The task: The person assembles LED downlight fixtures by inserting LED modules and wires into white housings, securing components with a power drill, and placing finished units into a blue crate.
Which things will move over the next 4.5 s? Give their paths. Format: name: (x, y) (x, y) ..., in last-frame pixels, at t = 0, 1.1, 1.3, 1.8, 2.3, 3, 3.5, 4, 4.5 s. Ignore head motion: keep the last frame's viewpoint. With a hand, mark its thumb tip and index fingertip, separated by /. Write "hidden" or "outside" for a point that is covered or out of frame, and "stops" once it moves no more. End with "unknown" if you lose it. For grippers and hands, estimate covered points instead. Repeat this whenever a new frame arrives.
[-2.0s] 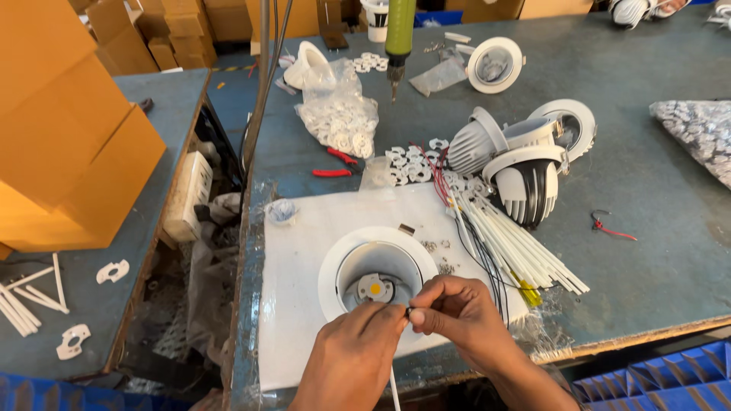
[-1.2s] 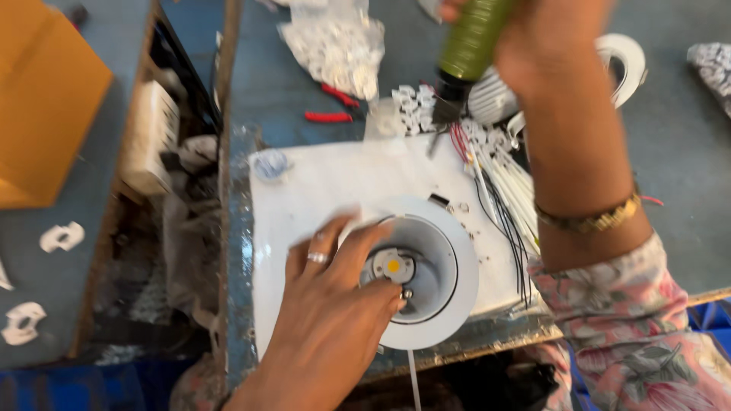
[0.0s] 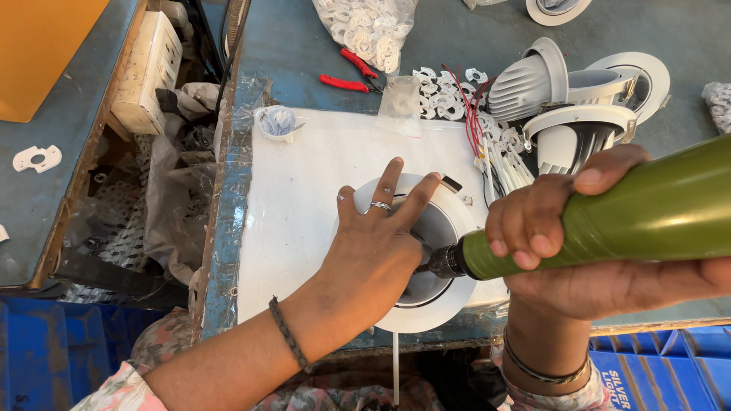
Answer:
green electric screwdriver: (605, 219) (604, 251) (602, 248) (627, 200) (591, 232) (639, 252) (658, 248) (680, 250) (622, 265)
left hand: (389, 270)/(399, 270) (396, 264)/(394, 266) (396, 264)/(394, 265) (419, 339)/(383, 286) (430, 363)/(391, 320) (428, 350)/(392, 305) (426, 350)/(394, 302) (432, 352)/(398, 295) (436, 348)/(424, 256)
right hand: outside/(583, 211) (723, 316)/(534, 233) (707, 323)/(526, 232) outside/(587, 188) (709, 301)/(546, 223) outside/(556, 236) (725, 308)/(544, 233) (690, 313)/(488, 225) (626, 319)/(454, 253)

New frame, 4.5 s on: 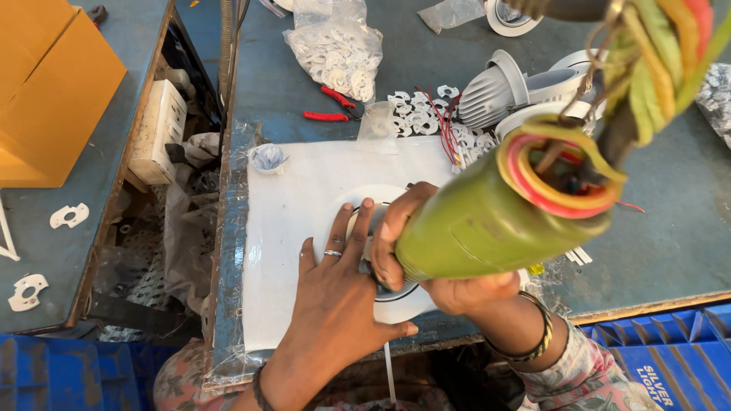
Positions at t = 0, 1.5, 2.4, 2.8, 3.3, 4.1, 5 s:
green electric screwdriver: (491, 217) (515, 221) (538, 232) (525, 236) (483, 233) (541, 229) (453, 225)
white downlight housing with LED: (377, 251) (382, 238) (388, 238) (387, 235) (382, 228) (384, 237) (382, 230)
left hand: (411, 335)/(393, 252) (408, 309)/(373, 282) (360, 311)/(349, 293) (386, 301)/(365, 274) (376, 291)/(358, 274) (381, 305)/(362, 283) (391, 280)/(364, 270)
right hand: (501, 260)/(390, 236) (629, 263)/(478, 209) (629, 274)/(487, 214) (616, 291)/(493, 226) (552, 229)/(482, 213) (673, 278)/(506, 224) (483, 222)/(447, 223)

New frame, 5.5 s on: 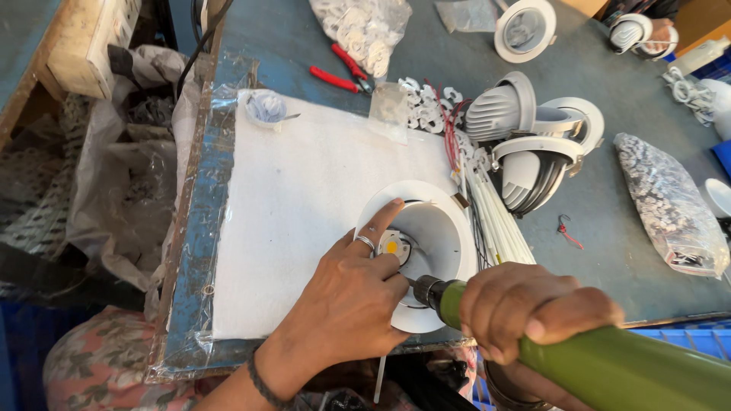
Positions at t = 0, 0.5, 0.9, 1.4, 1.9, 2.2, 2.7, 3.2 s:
green electric screwdriver: (588, 356) (600, 321) (588, 317) (537, 303) (643, 167) hidden hidden hidden
white downlight housing with LED: (413, 256) (412, 260) (412, 254) (417, 250) (424, 257) (418, 266) (457, 229) (444, 274)
small black cable clamp: hidden hidden hidden (395, 258) (411, 270) (407, 286) hidden hidden
left hand: (418, 319)/(390, 292) (421, 324)/(389, 293) (414, 311)/(391, 292) (415, 303)/(387, 293) (415, 290)/(396, 224) (388, 241)/(387, 186) (417, 179)/(409, 101) (399, 254)/(375, 207)
right hand: (592, 410)/(541, 332) outside/(550, 299) (662, 350)/(551, 292) (576, 283)/(552, 286) outside/(659, 142) (457, 268)/(459, 239) (366, 317)/(401, 259) (379, 315)/(393, 274)

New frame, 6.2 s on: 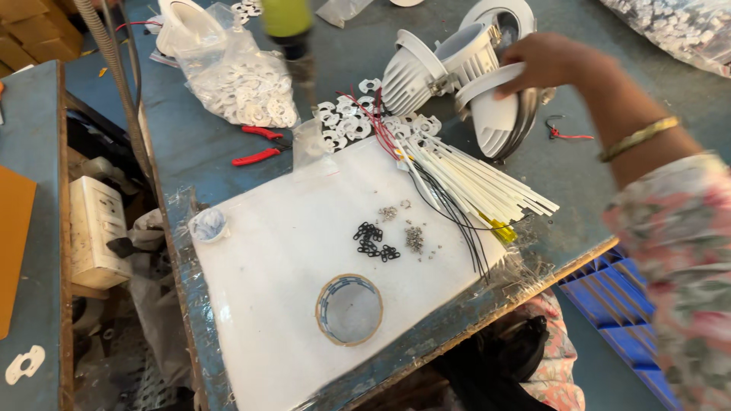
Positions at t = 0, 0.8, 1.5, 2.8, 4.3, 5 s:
white finned downlight housing: (500, 108) (415, 410) (351, 318) (354, 300) (340, 271) (340, 271)
right hand: (496, 100)/(505, 69) (525, 403)/(507, 400) (409, 318)/(418, 233) (423, 277)/(375, 222) (417, 157)/(425, 155) (402, 142)/(404, 136)

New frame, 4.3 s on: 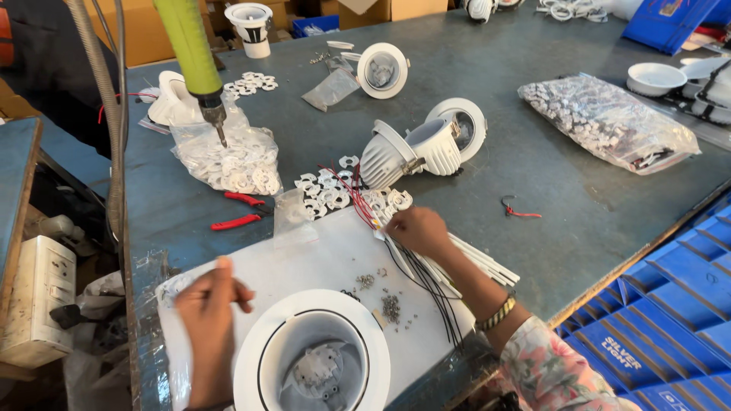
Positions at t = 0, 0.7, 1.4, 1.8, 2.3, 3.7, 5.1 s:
LED chip with red and black wires: hidden (359, 213) (240, 305) (320, 381) (426, 368) (161, 297) (150, 301)
white plastic LED holder ring: hidden hidden (385, 199) (410, 184) (417, 327) (130, 295) (131, 299)
left hand: (227, 265)/(244, 290) (361, 212)/(349, 223) (230, 319)/(228, 309) (306, 385)/(301, 376) (415, 391)/(409, 384) (154, 318)/(161, 319) (138, 310)/(159, 315)
right hand: (386, 232)/(394, 229) (372, 220)/(372, 216) (385, 210)/(386, 194) (412, 196)/(417, 192) (425, 351)/(436, 317) (265, 266)/(245, 253) (195, 272)/(206, 267)

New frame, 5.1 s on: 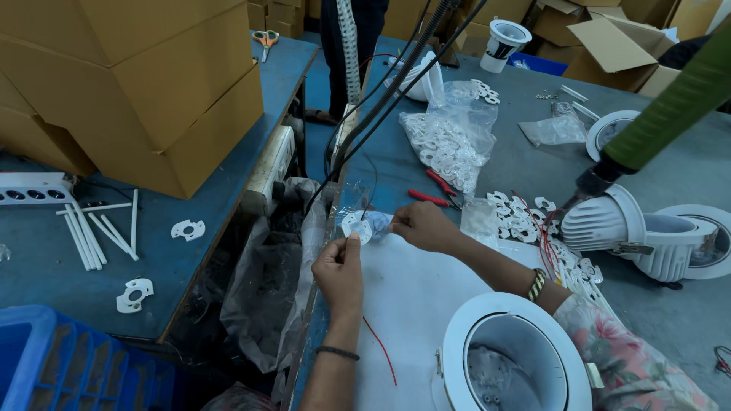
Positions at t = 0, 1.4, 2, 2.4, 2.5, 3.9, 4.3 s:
LED chip with red and black wires: (362, 233) (382, 246) (383, 244) (384, 245) (383, 244) (504, 380) outside
white plastic LED holder ring: (352, 223) (372, 232) (372, 230) (372, 231) (371, 231) (522, 370) outside
small paste applicator stick: (386, 229) (393, 233) (390, 236) (389, 236) (389, 235) (398, 242) (398, 242)
left hand: (354, 234)/(360, 246) (374, 246)/(382, 248) (376, 244)/(383, 246) (374, 244)/(381, 244) (373, 245)/(381, 245) (479, 384)/(485, 371) outside
right hand: (391, 228)/(396, 228) (408, 238)/(403, 227) (404, 240)/(396, 231) (405, 239)/(395, 232) (405, 237)/(397, 231) (600, 401)/(609, 363) outside

